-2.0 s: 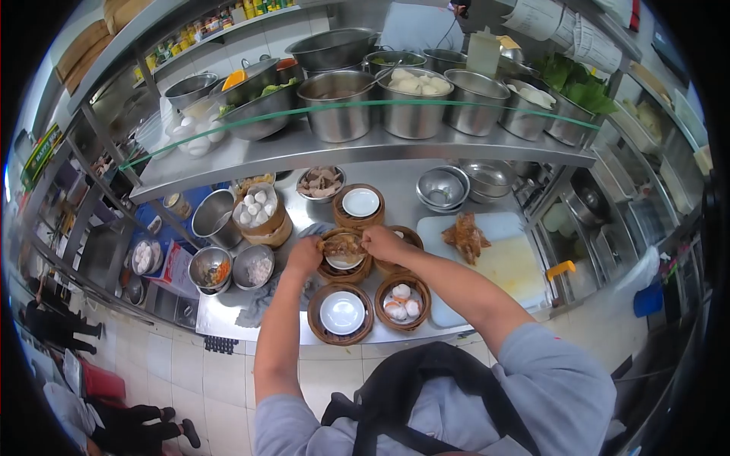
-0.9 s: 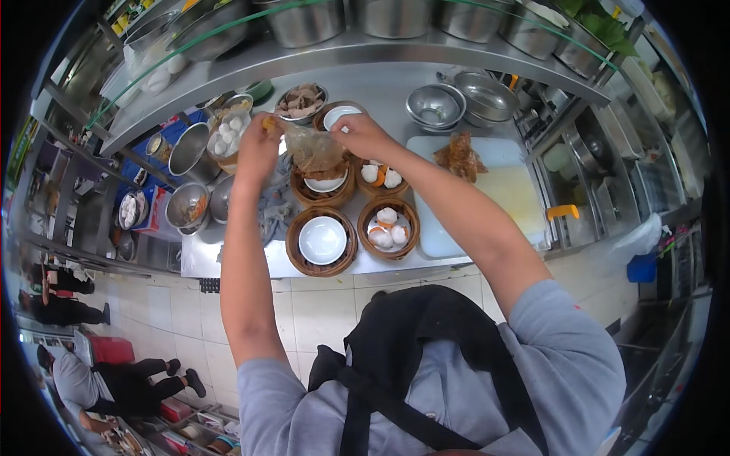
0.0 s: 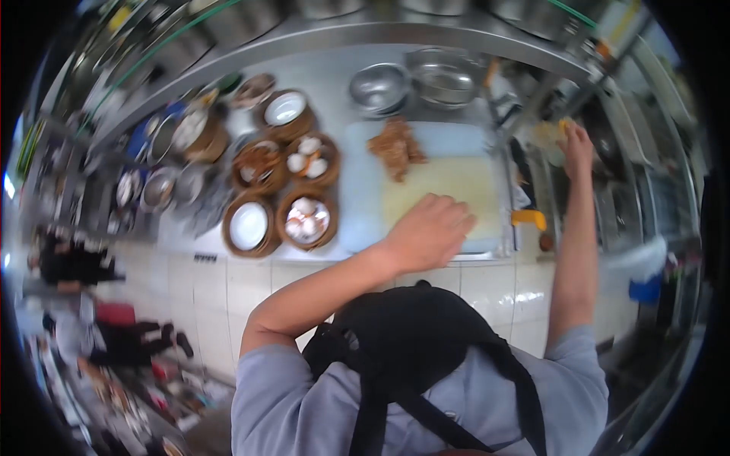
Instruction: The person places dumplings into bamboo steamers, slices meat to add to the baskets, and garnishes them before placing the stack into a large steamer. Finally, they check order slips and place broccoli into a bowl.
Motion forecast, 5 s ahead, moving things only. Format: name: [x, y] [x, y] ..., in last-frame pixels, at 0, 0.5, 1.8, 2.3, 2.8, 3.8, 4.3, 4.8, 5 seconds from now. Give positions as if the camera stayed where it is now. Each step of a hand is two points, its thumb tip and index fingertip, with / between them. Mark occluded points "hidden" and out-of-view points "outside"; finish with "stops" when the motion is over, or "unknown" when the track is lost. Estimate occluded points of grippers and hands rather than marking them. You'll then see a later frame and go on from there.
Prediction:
clear plastic bag of marinated meat: [398, 156] [398, 156] [398, 156] [398, 156] [411, 167] [443, 201] stops
long knife with orange handle: [524, 218] [524, 218] [524, 218] [524, 218] [530, 223] [489, 241] [440, 258] [449, 283] [511, 283]
bamboo steamer with three white dumplings: [310, 160] [310, 160] [297, 187] stops
left hand: [452, 234]/[466, 210] [256, 181]/[248, 175] [220, 168]/[217, 163] [272, 108]/[271, 103] [408, 157]/[409, 130] [428, 215]/[421, 210] [404, 216]/[404, 215] [392, 211]/[392, 209] [430, 204]/[426, 199]
right hand: [568, 130]/[570, 127] [375, 160]/[377, 155] [319, 182]/[331, 167] [439, 237]/[448, 231] [511, 228]/[516, 223] [500, 283]/[504, 274] [456, 303]/[459, 293] [467, 333]/[469, 322] [511, 327]/[515, 314]

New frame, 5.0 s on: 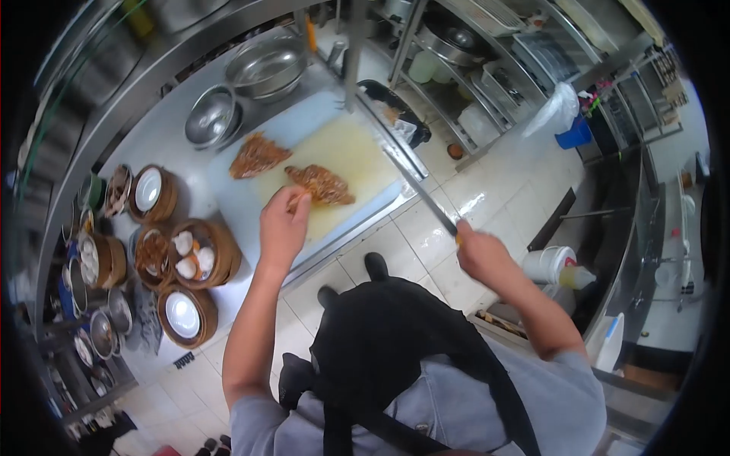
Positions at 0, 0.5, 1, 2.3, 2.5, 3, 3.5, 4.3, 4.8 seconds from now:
clear plastic bag of marinated meat: [322, 185] [325, 186] [318, 184] [174, 324] [167, 330] [139, 344] [420, 73] hidden hidden
clear plastic bag of marinated meat: [258, 156] [258, 156] [258, 156] [258, 156] [258, 156] [258, 156] [258, 156] [280, 116] [301, 163]
long knife with orange handle: [436, 211] [439, 182] [417, 163] [417, 163] [417, 163] [417, 163] [417, 163] [436, 151] [414, 159]
left hand: [307, 193]/[302, 190] [310, 174]/[317, 155] [307, 191]/[303, 179] [161, 336]/[163, 332] [153, 339]/[155, 336] [113, 335]/[114, 329] [206, 238]/[201, 223] [278, 129]/[270, 121] [299, 181]/[294, 179]
right hand: [464, 249]/[460, 236] [426, 167]/[423, 169] [328, 165]/[323, 168] [174, 305]/[177, 303] [166, 311]/[169, 306] [136, 324]/[129, 316] [430, 65]/[430, 59] [447, 171]/[442, 168] [450, 199]/[443, 185]

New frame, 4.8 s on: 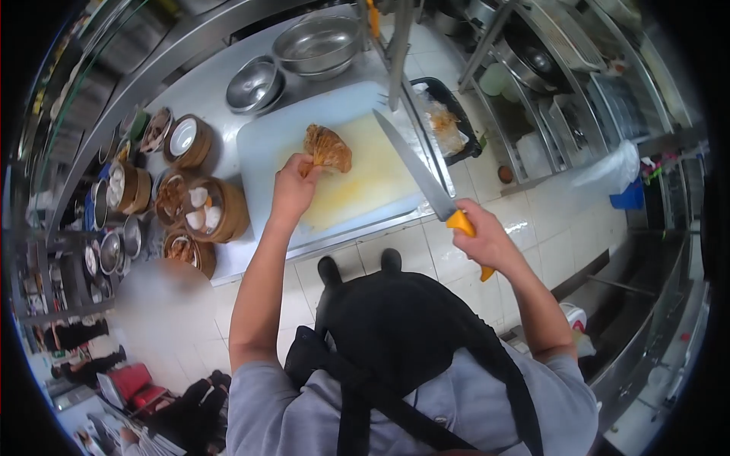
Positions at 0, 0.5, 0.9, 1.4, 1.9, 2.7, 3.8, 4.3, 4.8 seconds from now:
clear plastic bag of marinated meat: [327, 149] [311, 166] [310, 171] [319, 163] [319, 163] [207, 138] [158, 141] [165, 131] [437, 87]
long knife with orange handle: [427, 182] [322, 222] [296, 207] [449, 212] [459, 191] [447, 177] stops
left hand: [317, 168]/[314, 164] [293, 199]/[289, 189] [288, 202]/[286, 194] [321, 188]/[317, 176] [328, 123]/[325, 109] [204, 119]/[211, 113] [145, 133]/[145, 129] [162, 149]/[164, 135] [168, 261]/[164, 242]
right hand: [460, 233]/[460, 215] [368, 261]/[370, 243] [350, 248]/[347, 233] [467, 262]/[472, 244] [451, 180]/[450, 175] [224, 122]/[226, 124] [173, 115]/[182, 110] [189, 136]/[191, 127] [463, 66]/[479, 57]

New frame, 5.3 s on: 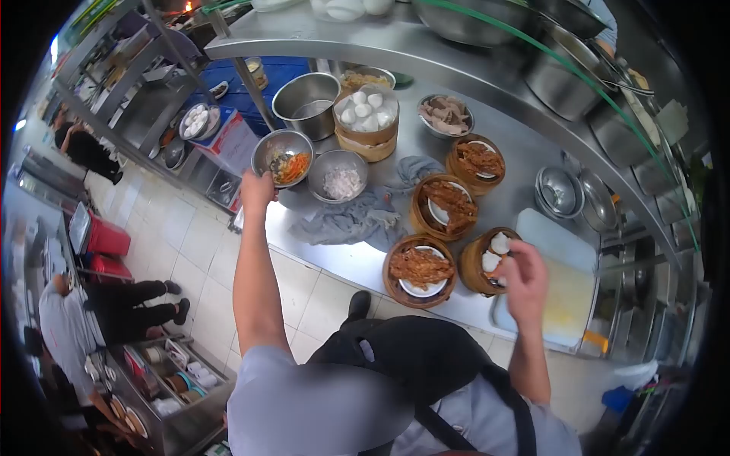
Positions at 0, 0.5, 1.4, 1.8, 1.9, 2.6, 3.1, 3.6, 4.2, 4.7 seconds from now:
steel bowl of carrot and garlic garnish: [282, 160] [400, 234] [452, 282] [500, 283] [510, 284] [508, 294] [523, 305] [529, 302] [548, 313] [550, 314]
left hand: [268, 172]/[262, 171] [381, 237]/[387, 222] [434, 296]/[437, 293] [445, 287]/[447, 278] [435, 276]/[437, 270] [503, 319]/[506, 310] [519, 322]/[520, 315] [540, 312]/[541, 304] [520, 259]/[519, 252] [458, 199]/[459, 197]
right hand: [508, 261]/[509, 245] [430, 245]/[429, 224] [479, 299]/[477, 283] [524, 308]/[527, 290] [534, 308]/[538, 291] [532, 317]/[536, 299] [542, 329]/[546, 311] [547, 324]/[552, 310] [559, 339]/[565, 325] [560, 340]/[565, 324]

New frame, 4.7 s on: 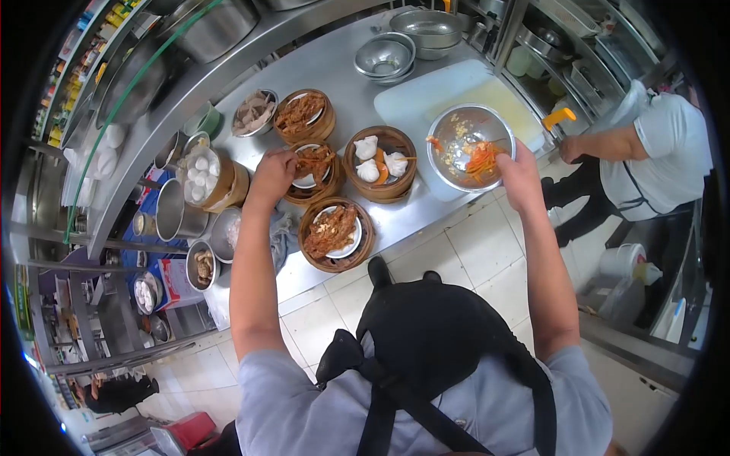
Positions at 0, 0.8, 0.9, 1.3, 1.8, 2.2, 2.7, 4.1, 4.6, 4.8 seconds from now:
steel bowl of carrot and garlic garnish: [470, 147] [478, 151] [480, 152] [480, 149] [352, 100] [339, 102] [358, 86] [342, 108] [184, 255] [182, 262]
left hand: [294, 161]/[295, 159] [411, 154]/[411, 150] [414, 157]/[414, 154] [343, 97]/[341, 96] [317, 88]/[318, 84] [331, 109]/[335, 102] [359, 92]/[356, 90] [257, 190]/[256, 190] [264, 283]/[264, 277] [262, 291]/[260, 278]
right hand: [500, 157]/[492, 140] [506, 160]/[498, 142] [508, 162]/[500, 144] [506, 157]/[498, 139] [382, 96]/[378, 88] [357, 94]/[357, 85] [376, 80]/[371, 76] [361, 92]/[365, 76] [184, 235]/[183, 222] [183, 250]/[186, 233]

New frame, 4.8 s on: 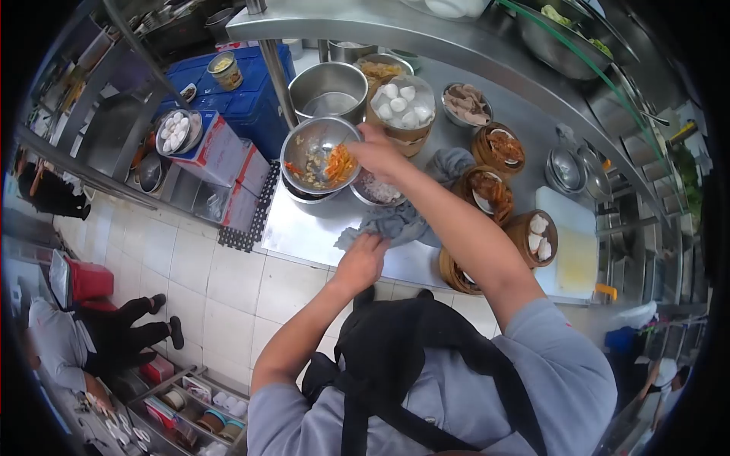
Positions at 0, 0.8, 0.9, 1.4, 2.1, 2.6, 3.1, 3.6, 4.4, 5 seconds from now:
bamboo steamer with white plate: [461, 271] [467, 258] [467, 260] [503, 190] [480, 200] stops
bamboo steamer with white plate: [500, 148] [500, 148] [500, 148] [500, 148] [500, 148] [526, 155] [522, 161] [505, 178] [507, 184] [500, 184]
left hand: [379, 255]/[387, 242] [455, 246]/[453, 235] [463, 249]/[458, 237] [500, 188]/[491, 185] [484, 136]/[474, 139] [527, 126]/[517, 128] [534, 131]/[513, 142] [504, 159]/[488, 170] [498, 181]/[488, 173] [484, 154]/[489, 160]
right hand: [344, 149]/[348, 134] [509, 272]/[497, 267] [509, 273]/[495, 266] [550, 196]/[529, 209] [540, 155]/[529, 166] [549, 146]/[534, 147] [558, 149]/[535, 158] [541, 168]/[523, 179] [551, 179]/[534, 190] [549, 248]/[547, 237]

